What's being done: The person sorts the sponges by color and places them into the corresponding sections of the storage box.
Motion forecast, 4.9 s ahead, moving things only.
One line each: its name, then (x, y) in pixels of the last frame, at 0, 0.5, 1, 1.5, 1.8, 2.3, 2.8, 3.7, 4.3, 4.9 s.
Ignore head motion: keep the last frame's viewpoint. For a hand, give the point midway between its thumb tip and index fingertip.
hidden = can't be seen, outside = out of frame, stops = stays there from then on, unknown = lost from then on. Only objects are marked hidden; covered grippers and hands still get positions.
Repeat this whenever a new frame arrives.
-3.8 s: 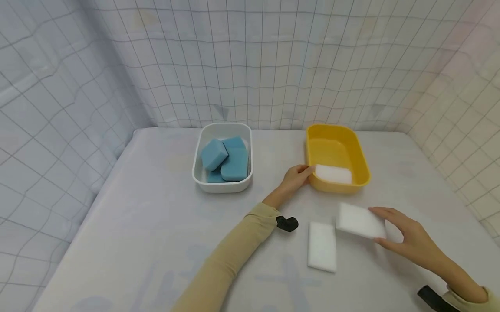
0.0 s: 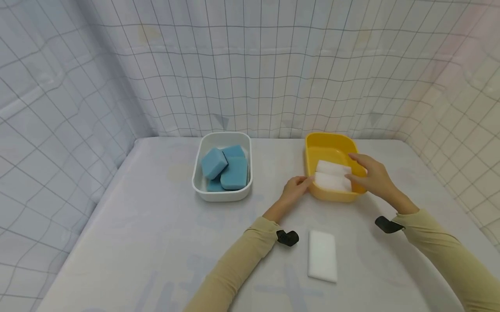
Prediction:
white rectangular sponge: (323, 256) (323, 256) (323, 256) (323, 256) (323, 256) (323, 256) (323, 256) (323, 254) (324, 251) (329, 232)
right hand: (340, 165) (339, 172) (339, 178) (335, 194) (331, 203) (321, 223) (314, 238) (312, 260) (313, 256) (319, 236)

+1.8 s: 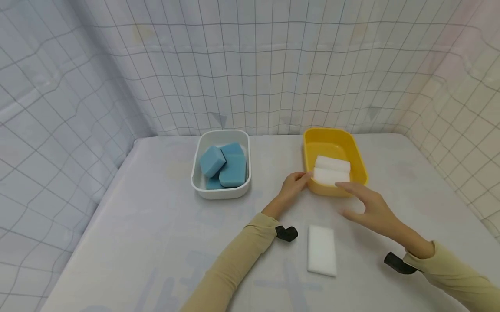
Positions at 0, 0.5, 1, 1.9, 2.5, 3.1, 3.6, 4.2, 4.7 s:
white rectangular sponge: (322, 250) (322, 250) (322, 250) (323, 250) (323, 247) (327, 228) (329, 212) (332, 195) (338, 175)
right hand: (329, 199) (319, 219) (313, 234) (311, 256) (312, 252) (317, 232) (320, 217) (323, 198) (329, 179)

